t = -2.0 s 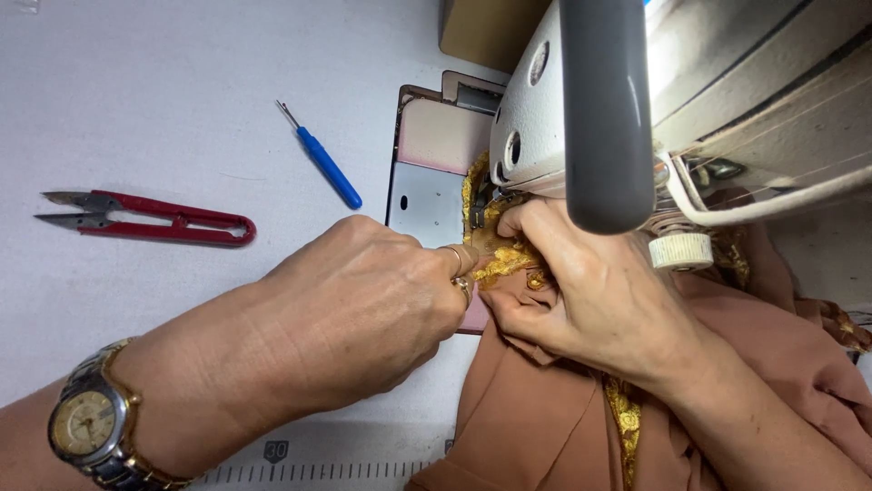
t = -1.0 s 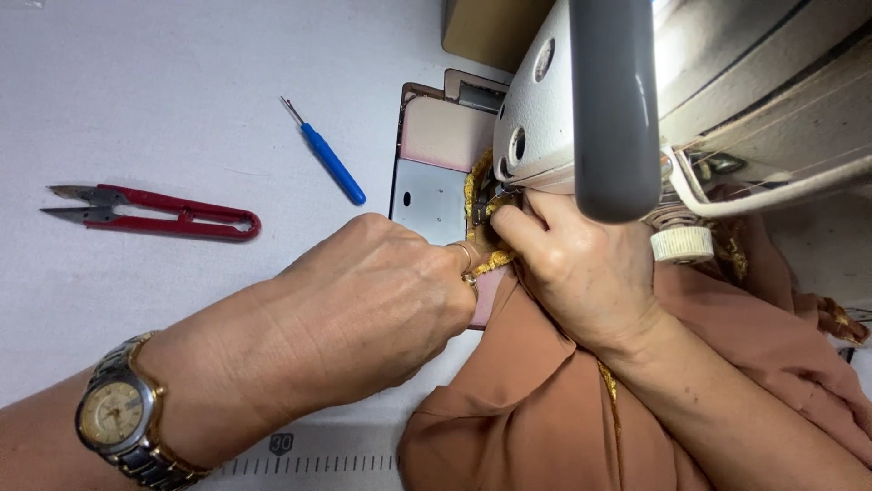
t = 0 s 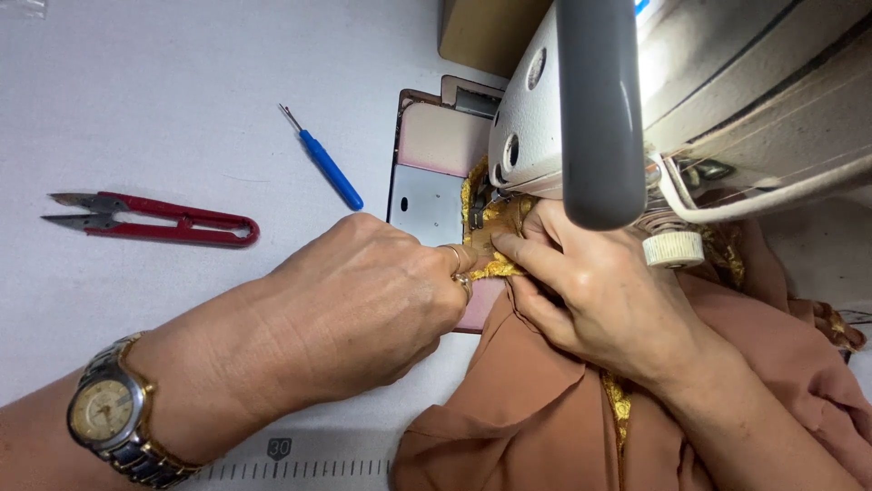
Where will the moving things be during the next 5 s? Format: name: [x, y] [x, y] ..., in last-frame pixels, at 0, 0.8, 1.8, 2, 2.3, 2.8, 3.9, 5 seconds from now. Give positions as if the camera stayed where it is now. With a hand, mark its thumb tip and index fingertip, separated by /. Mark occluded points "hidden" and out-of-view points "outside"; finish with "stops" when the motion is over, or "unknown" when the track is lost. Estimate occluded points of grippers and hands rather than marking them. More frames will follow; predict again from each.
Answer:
left hand: [414, 295]/[399, 321] [435, 282]/[399, 303] [429, 274]/[412, 290] [427, 277]/[406, 294] [430, 278]/[400, 292] [421, 274]/[401, 291] [430, 282]/[400, 288] [441, 272]/[415, 278]
right hand: [514, 274]/[496, 234] [509, 260]/[497, 223] [506, 260]/[496, 237] [507, 254]/[493, 244] [487, 260]/[486, 248] [487, 262]/[502, 270] [490, 254]/[506, 261] [491, 256]/[502, 263]

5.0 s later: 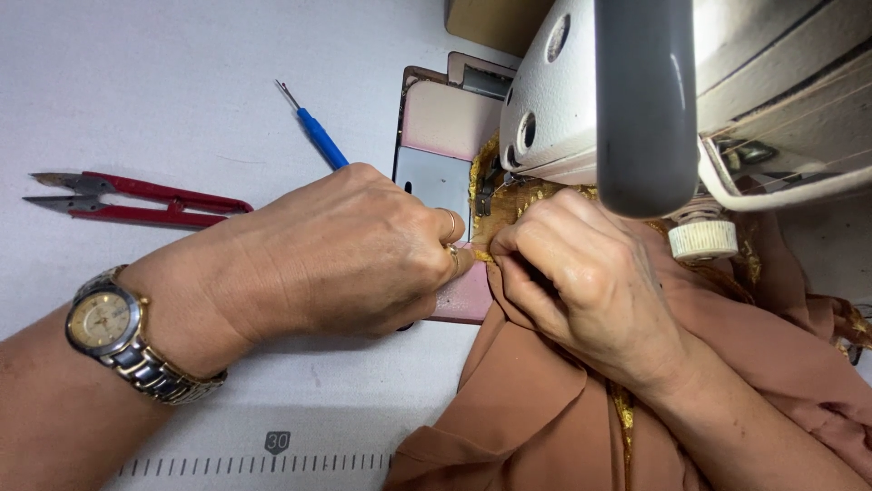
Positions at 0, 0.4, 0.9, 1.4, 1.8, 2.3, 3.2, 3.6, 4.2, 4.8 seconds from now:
brown garment with gold lace: [609, 379] [610, 380] [617, 378] [618, 383] [618, 382] [619, 375] [619, 372] [619, 370] stops
left hand: [447, 262]/[420, 268] [435, 238]/[376, 257] [457, 255]/[448, 253] [439, 268]/[440, 259] [443, 275]/[443, 262] [437, 266]/[440, 252] [440, 271]/[454, 252] [459, 260]/[436, 258] [431, 262]/[436, 244] [432, 254]/[454, 230]
right hand: [501, 246]/[512, 253] [502, 246]/[519, 261] [497, 265]/[498, 254] [489, 267]/[496, 264] [489, 266]/[504, 266] [492, 258]/[505, 252] [499, 252]/[500, 235] [502, 252]/[507, 251] [503, 241]/[510, 238] [504, 235]/[511, 229]

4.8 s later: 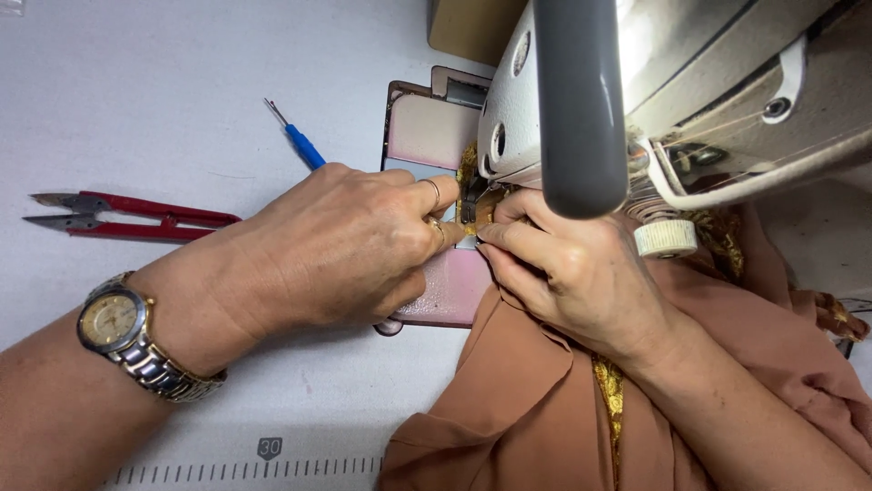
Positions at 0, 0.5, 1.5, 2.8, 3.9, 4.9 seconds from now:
left hand: [418, 263]/[439, 239] [425, 248]/[429, 243] [427, 242]/[401, 244] [433, 238]/[413, 242] [419, 232]/[402, 242] [417, 236]/[406, 233]
right hand: [486, 242]/[493, 237] [486, 244]/[493, 242] [486, 245]/[499, 245] [492, 240]/[483, 226] [848, 367]/[817, 360] [862, 326]/outside

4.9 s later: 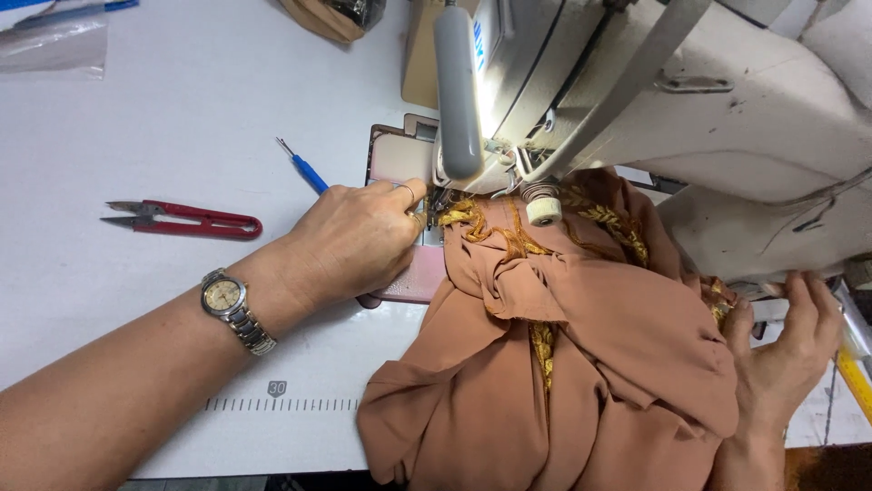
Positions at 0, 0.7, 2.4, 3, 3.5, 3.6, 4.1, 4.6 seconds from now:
brown garment with gold lace: [552, 327] [553, 326] [598, 362] [603, 369] [619, 384] stops
left hand: [399, 239]/[390, 237] [402, 235]/[393, 235] [467, 400]/[458, 358] [490, 415]/[490, 369] [491, 422]/[492, 370] [491, 422]/[495, 365] [495, 421]/[504, 367] [490, 424]/[494, 370]
right hand: [751, 303]/[792, 276] [750, 310]/[786, 286] outside outside outside outside outside unknown

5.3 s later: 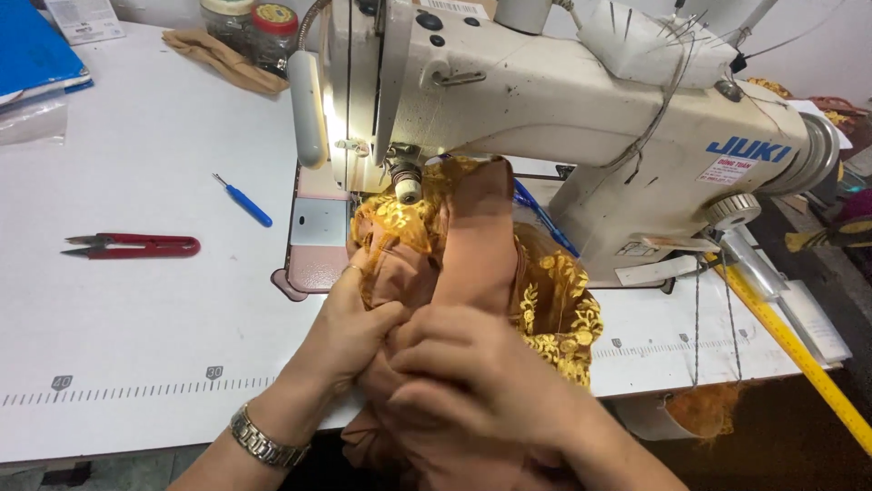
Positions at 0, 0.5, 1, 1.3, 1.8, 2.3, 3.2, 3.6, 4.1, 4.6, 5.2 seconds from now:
brown garment with gold lace: [463, 300] [390, 365] [386, 424] [387, 435] [382, 436] [381, 440] [370, 446] outside outside outside outside
red thread snips: [136, 245] [136, 245] [136, 245] [111, 255] [312, 283] [406, 306] [400, 279] [467, 260] [492, 286] stops
left hand: [404, 311]/[401, 242] [304, 315]/[340, 292] [376, 313]/[399, 313] [364, 323]/[391, 302] [355, 447]/[364, 442] [336, 447]/[367, 435] [341, 453]/[369, 435] [346, 482]/[367, 465] outside outside outside
right hand: [401, 370]/[421, 367] [469, 335]/[433, 329] [274, 284]/[288, 289] [169, 257]/[123, 247] [338, 296]/[309, 302] [393, 292]/[412, 333] [390, 277]/[402, 300] [459, 274]/[472, 256] [525, 463]/[532, 490] [487, 438]/[474, 413] outside

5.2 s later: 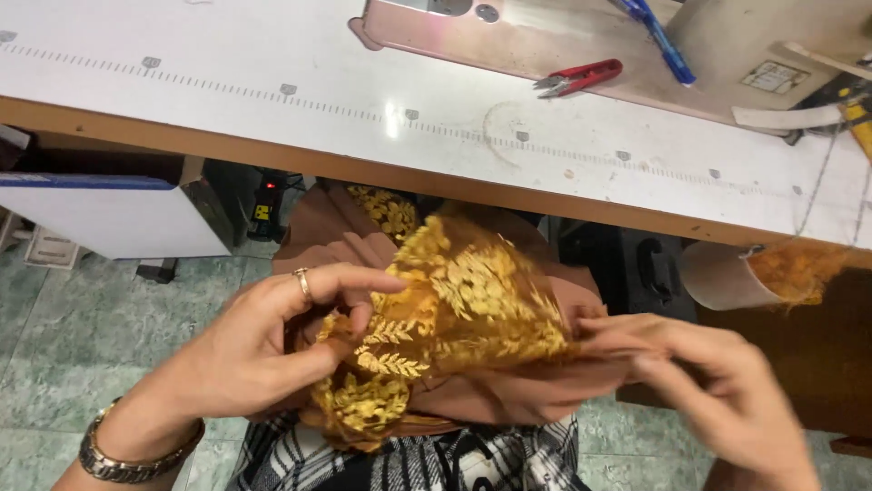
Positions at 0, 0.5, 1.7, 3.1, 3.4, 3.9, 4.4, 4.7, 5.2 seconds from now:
brown garment with gold lace: [443, 327] [436, 330] [448, 320] [462, 318] [412, 320] [394, 328] [549, 308] [491, 292] [468, 285]
left hand: [346, 338]/[403, 279] [378, 298]/[410, 269] [358, 121]/[368, 128] [470, 354]/[472, 323] [311, 267]/[345, 229] [339, 298]/[433, 206] [680, 43]/outside [538, 144]/[580, 121] [503, 140]/[559, 124]
right hand: [629, 362]/[599, 371] [566, 357]/[586, 341] [627, 311]/[623, 319] [489, 303]/[442, 232] [508, 247]/[479, 221] [404, 281]/[383, 234] [746, 373]/[729, 280] [618, 296]/[610, 265] [511, 289]/[548, 227]

